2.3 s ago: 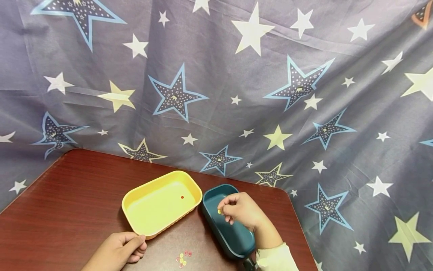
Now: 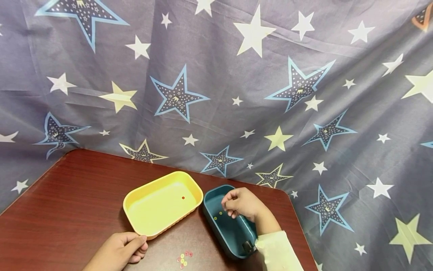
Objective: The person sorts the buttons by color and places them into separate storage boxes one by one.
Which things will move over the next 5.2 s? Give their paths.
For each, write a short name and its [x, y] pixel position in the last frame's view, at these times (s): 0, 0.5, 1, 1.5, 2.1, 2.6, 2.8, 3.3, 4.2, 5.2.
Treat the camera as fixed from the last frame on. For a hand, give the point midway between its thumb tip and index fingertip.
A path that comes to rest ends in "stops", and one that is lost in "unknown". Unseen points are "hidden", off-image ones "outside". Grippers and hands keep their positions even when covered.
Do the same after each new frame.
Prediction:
right hand: [218, 206] [212, 218] [202, 236] [194, 249] [188, 252] [189, 254] [188, 255] [188, 256] [186, 256] [182, 257]

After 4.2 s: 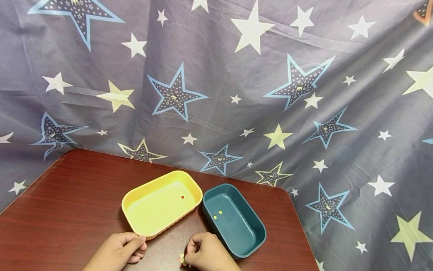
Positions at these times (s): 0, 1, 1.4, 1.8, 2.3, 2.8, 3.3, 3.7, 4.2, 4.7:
small red button: hidden hidden hidden [183, 251] [190, 234] [199, 212] [197, 196] [195, 189] [180, 190] [180, 190]
right hand: [186, 256] [182, 257] [182, 259] [180, 250] [186, 234] [194, 211] [193, 195] [190, 188] stops

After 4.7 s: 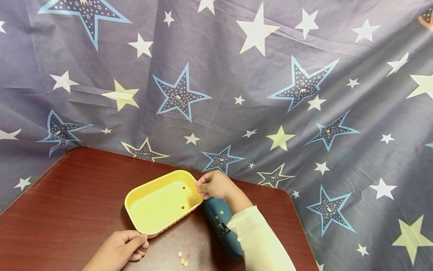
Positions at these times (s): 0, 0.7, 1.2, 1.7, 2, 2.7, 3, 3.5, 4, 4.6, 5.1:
right hand: [193, 187] [199, 197] [195, 221] [189, 249] [187, 260] [186, 263] [186, 263] [185, 261] [182, 259] [181, 263] [183, 263]

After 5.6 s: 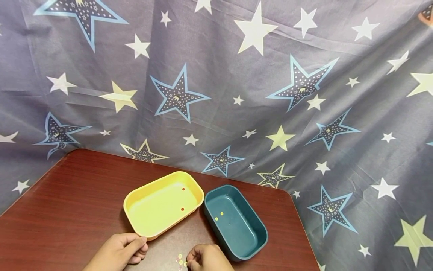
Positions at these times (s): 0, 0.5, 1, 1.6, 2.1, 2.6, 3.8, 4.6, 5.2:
small red button: hidden hidden hidden hidden hidden [190, 259] [208, 232] [213, 209] [206, 193]
right hand: [185, 262] [188, 263] [188, 262] [189, 262] [188, 262] [188, 261] [202, 231] [208, 208] [201, 191]

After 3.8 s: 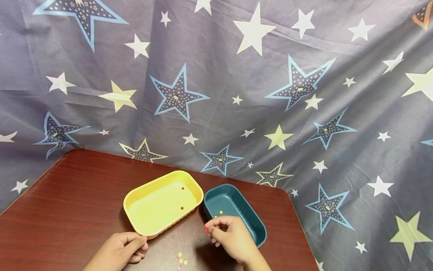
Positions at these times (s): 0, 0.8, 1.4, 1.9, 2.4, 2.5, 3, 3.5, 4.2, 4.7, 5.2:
small red button: [208, 230] [213, 208] [205, 192] [199, 186] [190, 206] stops
right hand: [202, 229] [208, 206] [201, 190] [195, 185] [194, 187] [194, 188] [198, 194] [200, 209] [191, 240] [182, 258] [179, 262]

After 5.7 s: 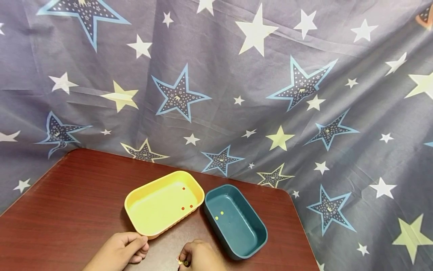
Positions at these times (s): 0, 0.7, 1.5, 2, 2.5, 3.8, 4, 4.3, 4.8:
small red button: hidden hidden hidden hidden [183, 254] [208, 207] [208, 197] [203, 189] [196, 188]
right hand: [179, 262] [177, 265] [176, 267] [180, 261] [181, 253] [204, 205] [203, 196] [198, 188] [192, 187]

